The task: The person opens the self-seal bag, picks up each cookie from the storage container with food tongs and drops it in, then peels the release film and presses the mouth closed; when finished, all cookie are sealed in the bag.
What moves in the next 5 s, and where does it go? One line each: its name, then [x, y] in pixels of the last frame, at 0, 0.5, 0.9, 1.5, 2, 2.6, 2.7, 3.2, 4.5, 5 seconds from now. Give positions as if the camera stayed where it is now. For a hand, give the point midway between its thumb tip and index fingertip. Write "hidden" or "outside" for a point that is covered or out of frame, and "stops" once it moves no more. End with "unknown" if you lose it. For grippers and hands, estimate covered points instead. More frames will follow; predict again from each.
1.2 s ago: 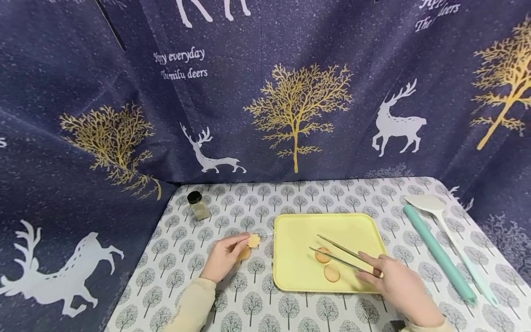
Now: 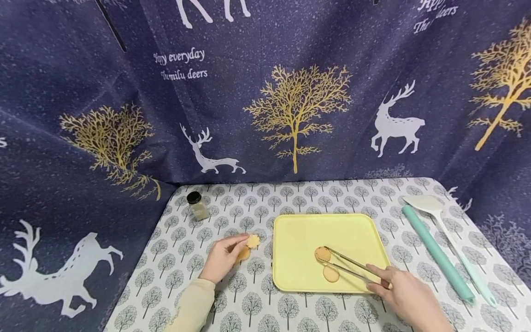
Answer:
metal food tongs: [358, 270] [354, 271] [352, 275] [349, 276] [343, 265] [307, 252] [303, 251] [288, 252] [272, 252] [273, 253]
round golden cookie: [323, 255] [315, 261] [315, 261] [313, 264] [309, 252] [271, 245] [267, 243] [255, 246] [246, 251] [246, 252]
right hand: [365, 277] [361, 278] [358, 283] [356, 285] [351, 271] [311, 257] [306, 255] [291, 255] [272, 256] [276, 256]

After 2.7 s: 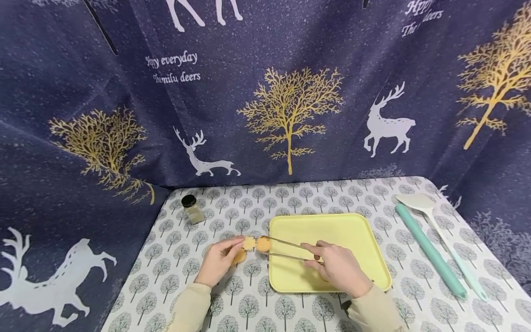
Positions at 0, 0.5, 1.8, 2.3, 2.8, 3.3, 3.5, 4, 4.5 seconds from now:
metal food tongs: [299, 252] [284, 253] [268, 254] [268, 254] [316, 254] [361, 270] [367, 277] [366, 283] [366, 282]
round golden cookie: [263, 244] [251, 248] [242, 253] stops
right hand: [302, 256] [287, 256] [268, 257] [272, 257] [320, 258] [369, 276] [376, 284] [375, 291] [374, 290]

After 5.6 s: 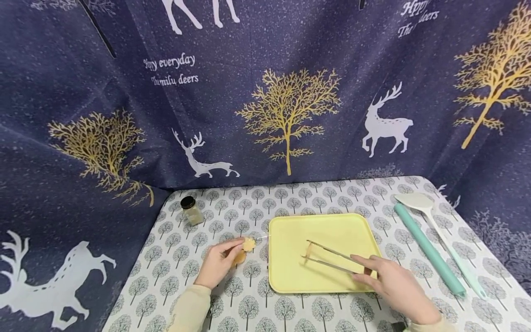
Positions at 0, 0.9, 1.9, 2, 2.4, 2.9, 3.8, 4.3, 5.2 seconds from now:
metal food tongs: [344, 263] [292, 253] [287, 255] [284, 255] [274, 253] [304, 253] [413, 260] [412, 260] [420, 276]
clear self-seal bag: [246, 251] [246, 251] [245, 251] [245, 251] [245, 251] [245, 251] [244, 251] [243, 252] [259, 240]
round pale cookie: [309, 251] [258, 245] [256, 252] [253, 252] [247, 251] [248, 252] [249, 252] [249, 253] [269, 236]
left hand: [242, 246] [242, 246] [241, 245] [241, 245] [242, 245] [241, 245] [234, 236] [232, 235] [240, 223]
right hand: [350, 268] [295, 258] [291, 258] [288, 257] [277, 256] [310, 254] [425, 266] [419, 266] [275, 231]

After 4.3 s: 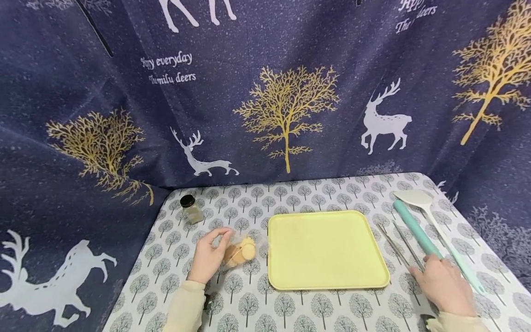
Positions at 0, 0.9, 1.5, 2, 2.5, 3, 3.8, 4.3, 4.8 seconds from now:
metal food tongs: [410, 256] [418, 273] stops
clear self-seal bag: [242, 250] [258, 238] [243, 243] [243, 245] [240, 245] [242, 249] [240, 236] stops
round pale cookie: [248, 251] [268, 234] hidden hidden hidden hidden hidden hidden hidden
left hand: [231, 233] [239, 221] [216, 235] [217, 220] [227, 227] [239, 234] [209, 230] stops
right hand: [418, 263] [274, 228] [249, 221] [250, 229] [241, 236] [241, 238] [259, 224] [261, 220] [262, 219]

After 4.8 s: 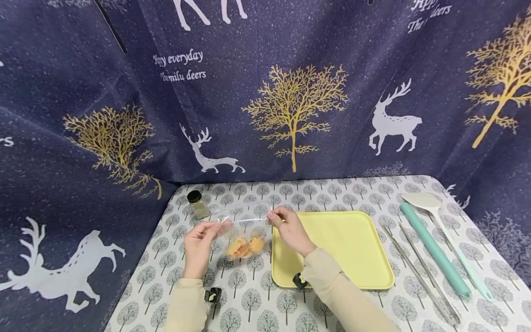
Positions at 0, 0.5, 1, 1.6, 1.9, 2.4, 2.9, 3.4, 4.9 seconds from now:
clear self-seal bag: [246, 235] [242, 235] [240, 244] [243, 248] [243, 248] [245, 248] [246, 247] [241, 242] [237, 245]
clear release film strip: hidden hidden hidden hidden hidden hidden [258, 222] [272, 203] hidden
left hand: [219, 225] [223, 218] [236, 219] [242, 224] [242, 224] [243, 224] [240, 223] [225, 223] [209, 226]
right hand: [267, 217] [271, 211] [237, 217] [241, 218] [242, 219] [246, 216] [257, 208] [290, 188] [266, 226]

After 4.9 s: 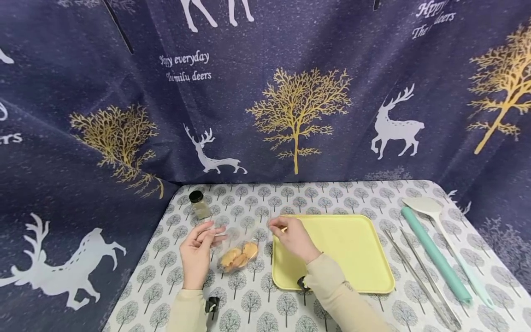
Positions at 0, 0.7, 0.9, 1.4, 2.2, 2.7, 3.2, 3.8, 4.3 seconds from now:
left hand: [211, 226] [216, 227] [216, 228] [216, 232] [209, 234] [214, 233] [222, 241] [231, 246] [233, 255]
right hand: [268, 228] [256, 223] [252, 225] [261, 219] [262, 224] [259, 222] [256, 232] [239, 229] [265, 215]

